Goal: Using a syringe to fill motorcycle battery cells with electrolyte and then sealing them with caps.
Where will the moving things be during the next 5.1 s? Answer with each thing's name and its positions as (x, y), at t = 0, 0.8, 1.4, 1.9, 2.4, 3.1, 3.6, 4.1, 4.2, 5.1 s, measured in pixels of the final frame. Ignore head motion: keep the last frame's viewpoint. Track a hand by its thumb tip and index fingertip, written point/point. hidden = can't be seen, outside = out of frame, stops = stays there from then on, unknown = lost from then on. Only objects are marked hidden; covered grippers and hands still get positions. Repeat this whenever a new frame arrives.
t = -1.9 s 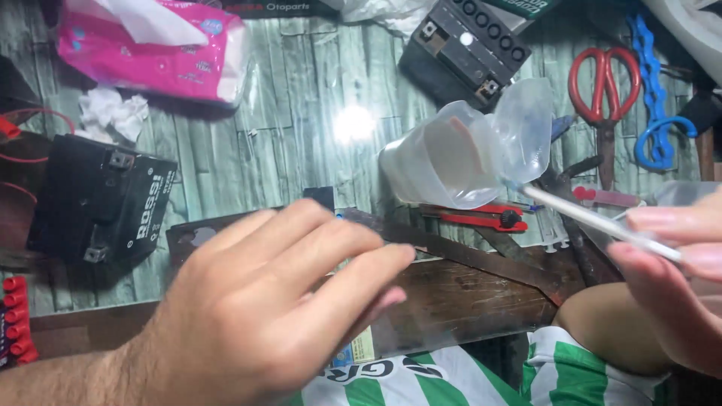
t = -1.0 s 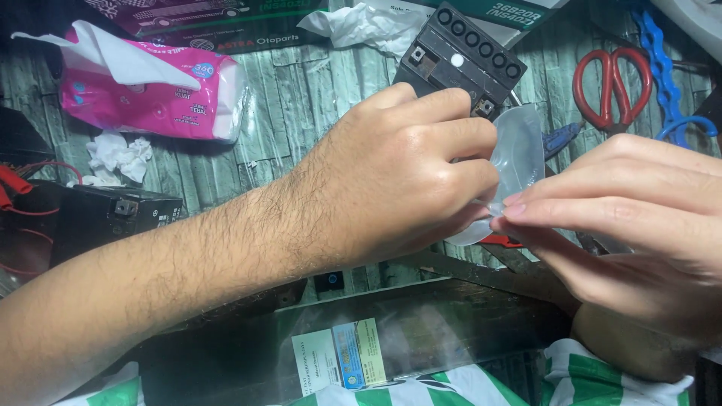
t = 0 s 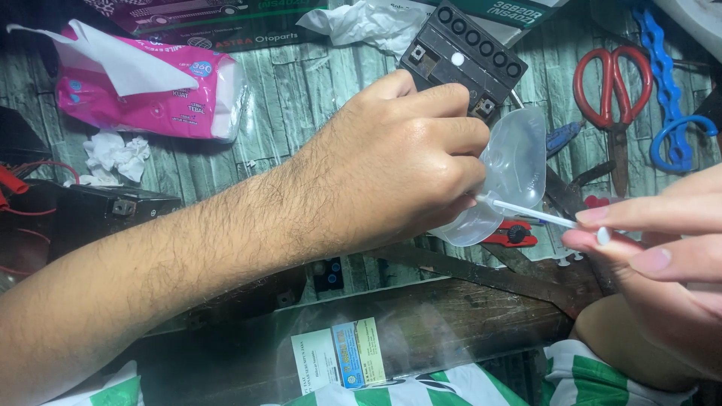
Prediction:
thin clear syringe with white plunger: (491, 201) (501, 202) (542, 189) (624, 173) (407, 312) (382, 309) (339, 307) stops
left hand: (469, 165)/(426, 191) (483, 187)/(445, 182) (537, 197)/(504, 176) (365, 352)/(370, 343) (276, 382)/(273, 359) (264, 335)/(265, 320) (310, 321)/(308, 299) (313, 323)/(323, 296) (311, 322)/(323, 296) (316, 324)/(329, 297)
right hand: (580, 213)/(621, 269) (587, 253)/(673, 194) (524, 197)/(601, 162) (694, 217)/(659, 180) (416, 304)/(411, 299) (393, 321)/(380, 295) (371, 321)/(357, 294) (368, 328)/(356, 297) (369, 329)/(355, 298) (366, 337)/(349, 299)

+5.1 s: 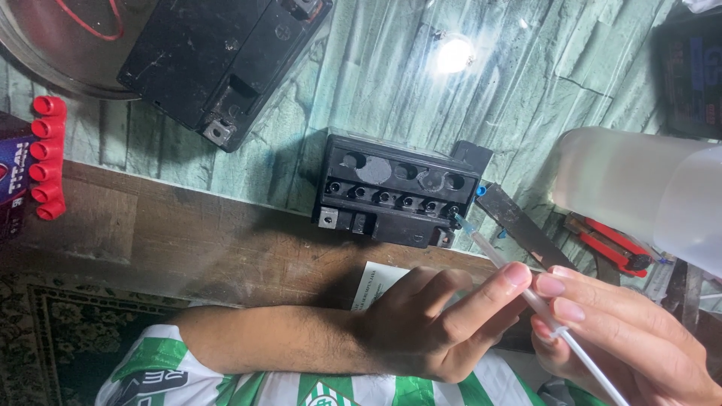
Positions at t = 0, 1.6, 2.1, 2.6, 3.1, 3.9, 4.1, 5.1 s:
thin clear syringe with white plunger: (539, 307) (572, 318) (718, 317) outside outside outside outside outside
left hand: (514, 313)/(528, 284) (537, 338)/(540, 348) outside outside outside outside outside outside
right hand: (544, 343)/(561, 301) outside/(639, 349) unknown

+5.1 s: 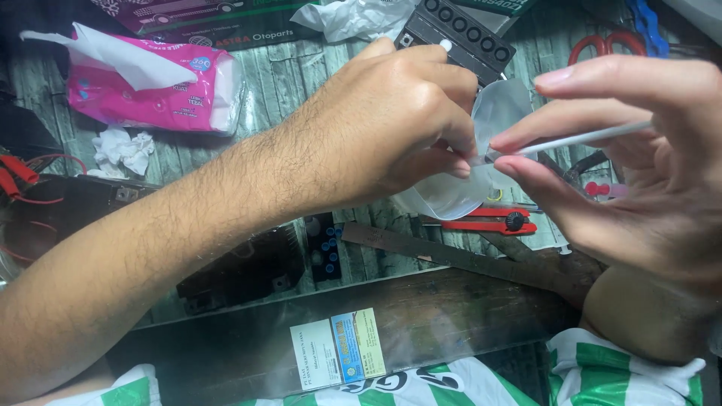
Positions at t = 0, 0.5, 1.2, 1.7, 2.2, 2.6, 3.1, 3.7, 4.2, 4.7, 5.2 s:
thin clear syringe with white plunger: (492, 157) (510, 141) (412, 250) (361, 307) (344, 294) (310, 296) (316, 297) (314, 296) (313, 296) (299, 298) (308, 294)
left hand: (474, 169)/(462, 165) (487, 162)/(480, 147) (263, 312)/(244, 295) (274, 338)/(263, 323) (243, 334)/(264, 292) (276, 298)/(261, 285) (276, 305)/(266, 286) (265, 310)/(269, 285) (266, 311)/(268, 285) stops
right hand: (493, 175)/(560, 80) (487, 147)/(626, 9) unknown

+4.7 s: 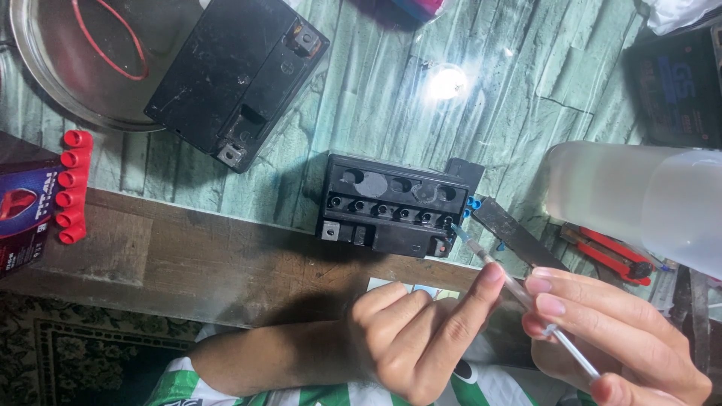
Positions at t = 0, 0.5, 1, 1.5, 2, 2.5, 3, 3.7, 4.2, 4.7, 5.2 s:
thin clear syringe with white plunger: (527, 301) (525, 297) (661, 348) outside outside outside outside outside outside (649, 327) (597, 312)
left hand: (488, 301)/(492, 267) (487, 304)/(495, 269) (492, 331)/(514, 316) (681, 349)/(716, 327) outside outside outside outside (514, 363)/(528, 345) (502, 342)/(503, 333) (492, 340)/(486, 335)
right hand: (533, 335)/(594, 375) (530, 338)/(578, 341) (600, 299)/(666, 302) unknown

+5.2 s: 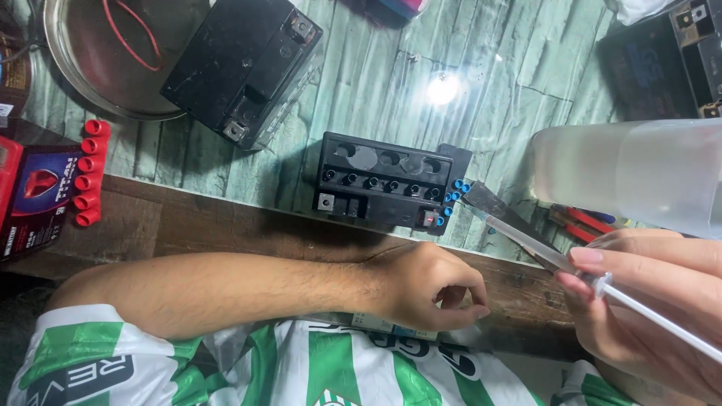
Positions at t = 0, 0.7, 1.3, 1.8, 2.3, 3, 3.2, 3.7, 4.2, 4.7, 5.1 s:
thin clear syringe with white plunger: (575, 271) (526, 249) (519, 262) (521, 263) (524, 266) (521, 267) (519, 266) (512, 261) (516, 255) (518, 254) (524, 260)
left hand: (485, 313)/(479, 311) (480, 310)/(470, 309) (477, 308)/(486, 298) (457, 265)/(479, 304) (400, 272)/(334, 183) (388, 220)/(365, 136) (388, 220)/(364, 137) (390, 223)/(365, 135) (390, 221)/(366, 136) (389, 223)/(365, 135) (390, 240)/(354, 109)
right hand: (578, 292)/(576, 248) (524, 270)/(532, 226) (528, 313)/(511, 242) (522, 307)/(514, 245) (534, 312)/(519, 244) (529, 321)/(518, 248) (519, 300)/(517, 244) (516, 263)/(501, 239) (521, 273)/(507, 230) (520, 269)/(508, 232) (524, 267)/(517, 242)

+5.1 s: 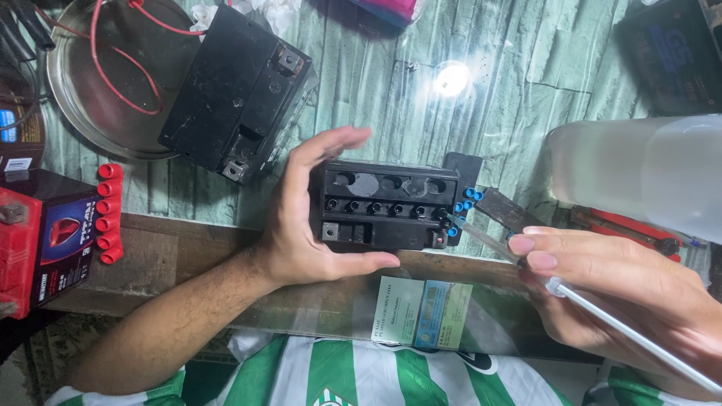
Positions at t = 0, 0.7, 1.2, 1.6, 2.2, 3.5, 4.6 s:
thin clear syringe with white plunger: (540, 277) (516, 299) (523, 305) (526, 306) (591, 326) (538, 326) (562, 345)
left hand: (396, 262)/(347, 133) (572, 391)/(589, 368) outside/(639, 400) outside outside outside outside
right hand: (541, 284)/(531, 259) (678, 395)/(521, 293) (546, 324)/(524, 285) (534, 322)/(517, 285) (580, 349)/(632, 332) (544, 353)/(546, 307) (539, 347)/(561, 317)

